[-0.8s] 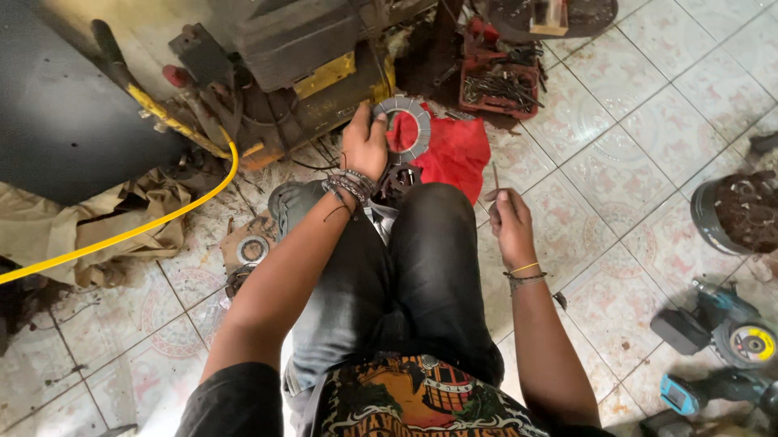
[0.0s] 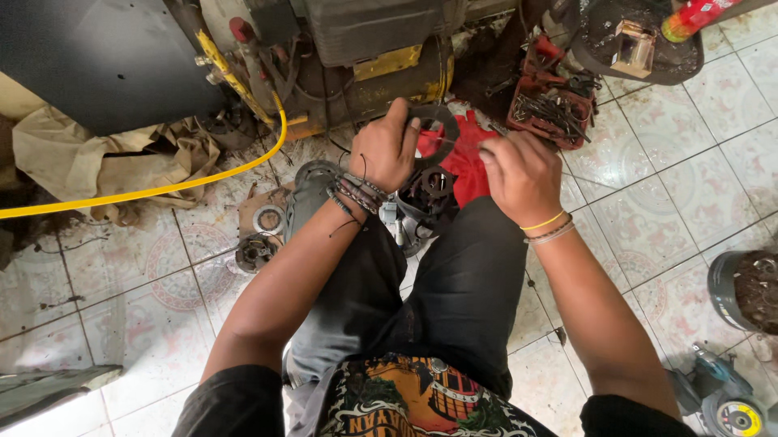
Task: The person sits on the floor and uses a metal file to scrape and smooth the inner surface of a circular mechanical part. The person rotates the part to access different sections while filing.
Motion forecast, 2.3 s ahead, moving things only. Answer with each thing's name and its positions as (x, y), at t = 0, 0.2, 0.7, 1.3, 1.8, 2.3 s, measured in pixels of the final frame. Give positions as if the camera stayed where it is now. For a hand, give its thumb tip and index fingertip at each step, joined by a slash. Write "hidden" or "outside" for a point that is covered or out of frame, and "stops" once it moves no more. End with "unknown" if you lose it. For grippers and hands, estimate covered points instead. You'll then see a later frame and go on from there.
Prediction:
grey ring-shaped clutch plate: (428, 135) (427, 133) (417, 110) (463, 123) (442, 100) (444, 94)
flat metal file: (474, 148) (477, 147) (489, 100) (516, 102) (513, 83) (448, 103)
left hand: (419, 124)/(408, 123) (417, 121)/(407, 123) (382, 88)/(395, 90) (453, 107)/(452, 94) (419, 83)/(429, 86) (412, 76)/(427, 74)
right hand: (478, 154)/(483, 145) (480, 152)/(480, 144) (498, 107)/(485, 107) (495, 111)/(494, 111) (506, 106)/(504, 73) (458, 132)/(454, 91)

